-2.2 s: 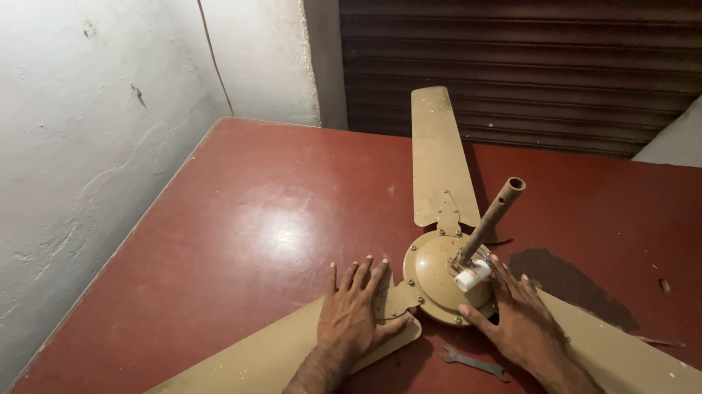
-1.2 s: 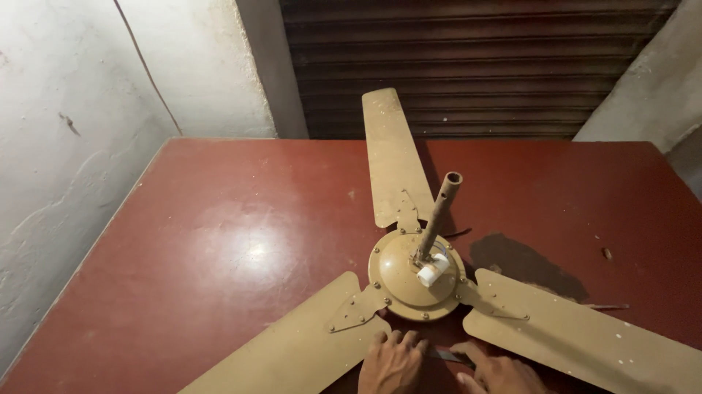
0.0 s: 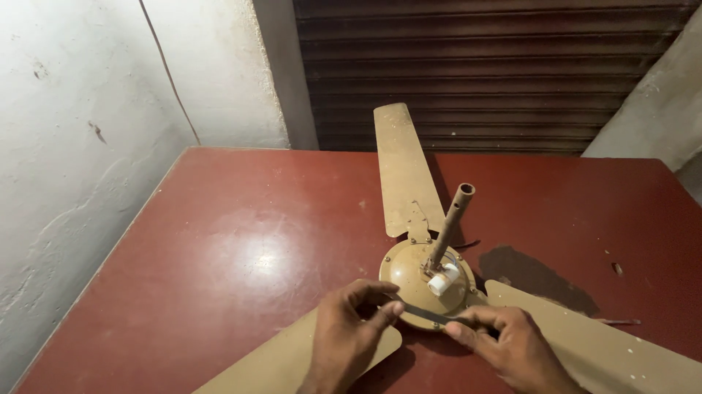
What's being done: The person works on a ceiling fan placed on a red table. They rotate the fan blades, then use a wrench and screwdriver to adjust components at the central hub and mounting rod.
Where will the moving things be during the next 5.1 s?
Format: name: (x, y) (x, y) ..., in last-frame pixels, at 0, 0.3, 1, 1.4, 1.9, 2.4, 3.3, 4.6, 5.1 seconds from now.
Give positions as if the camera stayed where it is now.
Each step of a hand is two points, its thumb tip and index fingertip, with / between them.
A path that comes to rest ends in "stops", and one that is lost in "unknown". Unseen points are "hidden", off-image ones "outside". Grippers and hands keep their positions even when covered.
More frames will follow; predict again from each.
small silver open-end wrench: (428, 315) (383, 293) (312, 218) (303, 214) (304, 216) (310, 213) stops
dark metal cutting pliers: (467, 245) (467, 245) (467, 245) (467, 245) (467, 245) (467, 245) (467, 245) (512, 256) (491, 293)
left hand: (402, 308)/(398, 295) (353, 274)/(349, 268) (291, 225)/(283, 215) (285, 216)/(279, 209) (288, 218)/(283, 217) (299, 231)/(288, 213) (424, 270)/(412, 279) (477, 286)/(471, 289) (485, 275)/(484, 269)
right hand: (446, 326)/(451, 336) (408, 301)/(407, 299) (333, 222)/(339, 207) (323, 218)/(328, 207) (318, 216)/(325, 208) (314, 230)/(322, 207) (482, 261)/(484, 273) (528, 270)/(529, 265) (510, 324)/(500, 330)

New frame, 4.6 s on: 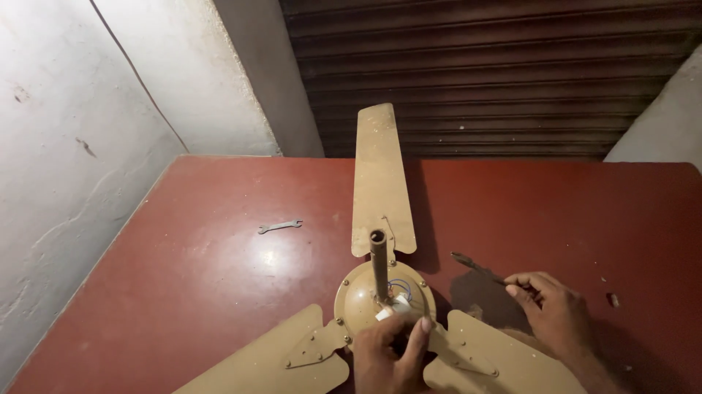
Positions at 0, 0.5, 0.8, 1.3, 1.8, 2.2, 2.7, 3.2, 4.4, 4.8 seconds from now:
dark metal cutting pliers: (490, 275) (451, 324) (431, 325) (361, 321) (303, 300) (276, 272) (269, 253) (271, 253) (271, 247) (277, 248)
left hand: (427, 322)/(424, 323) (433, 312)/(437, 302) (404, 314)/(410, 299) (328, 320)/(335, 309) (267, 295)/(271, 282) (256, 277)/(255, 261) (246, 256)/(245, 248) (250, 258)/(243, 249) (237, 255)/(230, 239) (241, 258)/(223, 233)
right hand: (508, 290)/(510, 284) (479, 354)/(471, 360) (466, 358)/(453, 367) (396, 338)/(393, 332) (317, 315)/(327, 308) (291, 277)/(293, 265) (284, 256)/(288, 251) (285, 254)/(289, 250) (289, 275)/(297, 246) (291, 274)/(301, 239)

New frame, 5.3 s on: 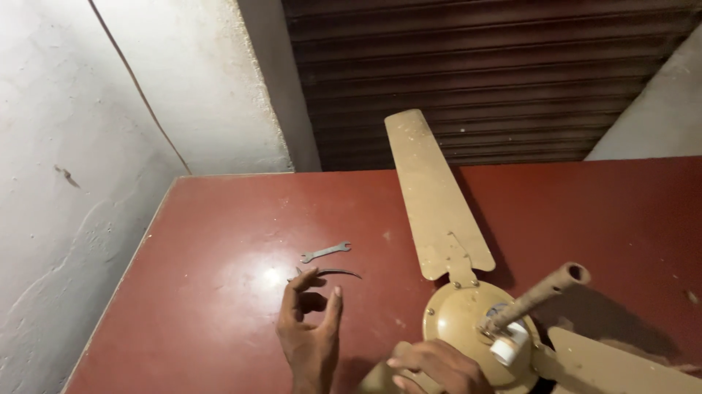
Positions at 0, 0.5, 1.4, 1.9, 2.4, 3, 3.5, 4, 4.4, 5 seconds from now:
purple-handled screwdriver: outside outside (684, 370) (668, 367) (673, 329) (597, 343) (436, 373) (315, 339) (293, 311) (292, 311)
left hand: (339, 292)/(317, 272) (578, 362)/(576, 358) (640, 341)/(639, 322) (639, 335)/(634, 312) (663, 333)/(646, 297) (577, 365)/(563, 334) (392, 388)/(383, 352) (278, 354)/(269, 331) (258, 327)/(251, 315) (238, 311)/(231, 298)
right hand: (400, 376)/(398, 360) (628, 377)/(634, 375) (700, 371)/(698, 361) (696, 370)/(695, 360) outside (669, 348)/(660, 339) (522, 391)/(514, 370) (388, 335)/(388, 324) (349, 301)/(353, 296) (322, 296)/(331, 286)

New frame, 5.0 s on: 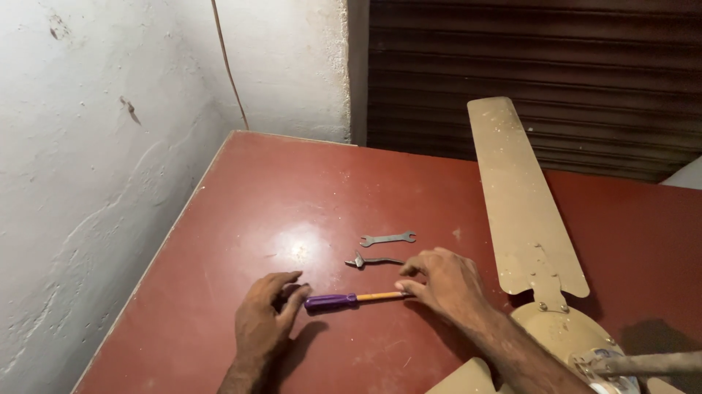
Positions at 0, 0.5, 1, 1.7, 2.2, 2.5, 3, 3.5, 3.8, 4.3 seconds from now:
dark metal cutting pliers: (380, 260) (369, 260) (368, 250) (535, 366) outside outside (606, 382) (609, 389) outside outside
fan mounting rod with white capacitor: (653, 364) (653, 364) (653, 364) (653, 364) (653, 364) (653, 364) (653, 364) (632, 345) (613, 336) (611, 333)
left hand: (308, 289)/(299, 273) (237, 265)/(256, 264) (218, 264)/(252, 257) (357, 309)/(385, 298) (567, 390)/(555, 379) (606, 391)/(583, 379) (602, 381)/(583, 379) (617, 387)/(595, 337) (592, 368)/(599, 343) (610, 369)/(610, 344)
right hand: (398, 289)/(407, 279) (360, 272)/(368, 256) (372, 254)/(372, 246) (583, 366)/(525, 376) outside outside outside outside outside outside

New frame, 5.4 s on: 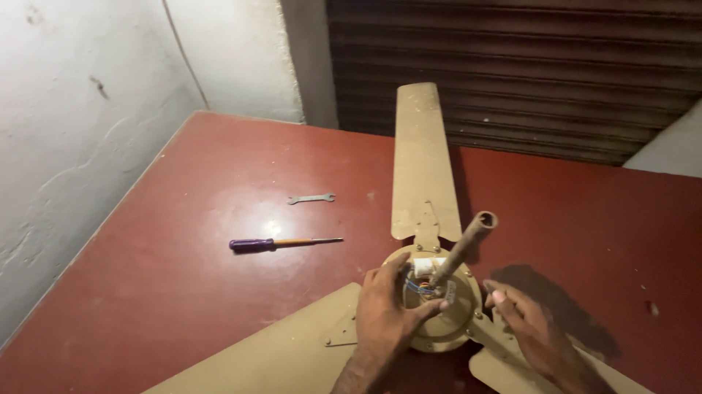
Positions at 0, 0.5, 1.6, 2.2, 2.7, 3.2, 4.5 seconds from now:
dark metal cutting pliers: (496, 303) (490, 299) (448, 306) stops
fan mounting rod with white capacitor: (457, 256) (463, 255) (478, 257) stops
left hand: (443, 308)/(405, 255) (430, 303)/(411, 256) (428, 310)/(408, 286) (430, 318)/(411, 291) (430, 315)/(413, 291) (432, 314)/(413, 290) (429, 311)/(418, 281)
right hand: (496, 289)/(488, 290) (495, 282)/(489, 296) (433, 303)/(459, 302) (436, 300)/(454, 297) (421, 295)/(445, 289) (427, 294)/(449, 294) (426, 298)/(446, 297)

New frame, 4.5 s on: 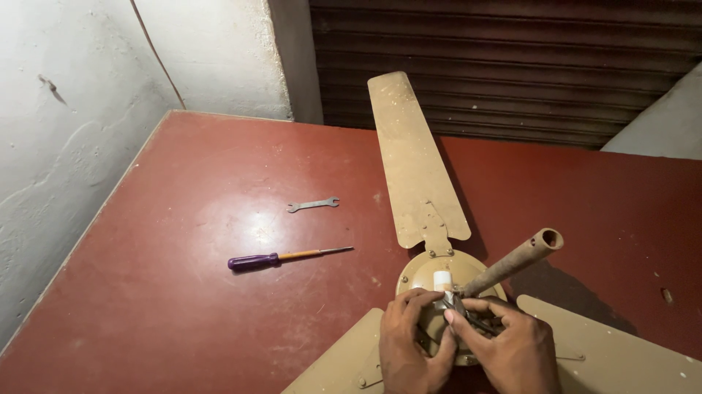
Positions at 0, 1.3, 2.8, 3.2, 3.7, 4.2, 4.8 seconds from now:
dark metal cutting pliers: (467, 315) (474, 316) (486, 327) (477, 323) (478, 318) (478, 319) (471, 318)
left hand: (452, 328)/(437, 296) (450, 309)/(448, 285) (453, 318)/(443, 290) (453, 319)/(443, 293) stops
right hand: (446, 312)/(465, 308) (462, 312)/(469, 304) (465, 314)/(464, 319) (461, 319)/(473, 306) (467, 323)/(477, 309) (464, 321)/(472, 309) (462, 319)/(461, 308)

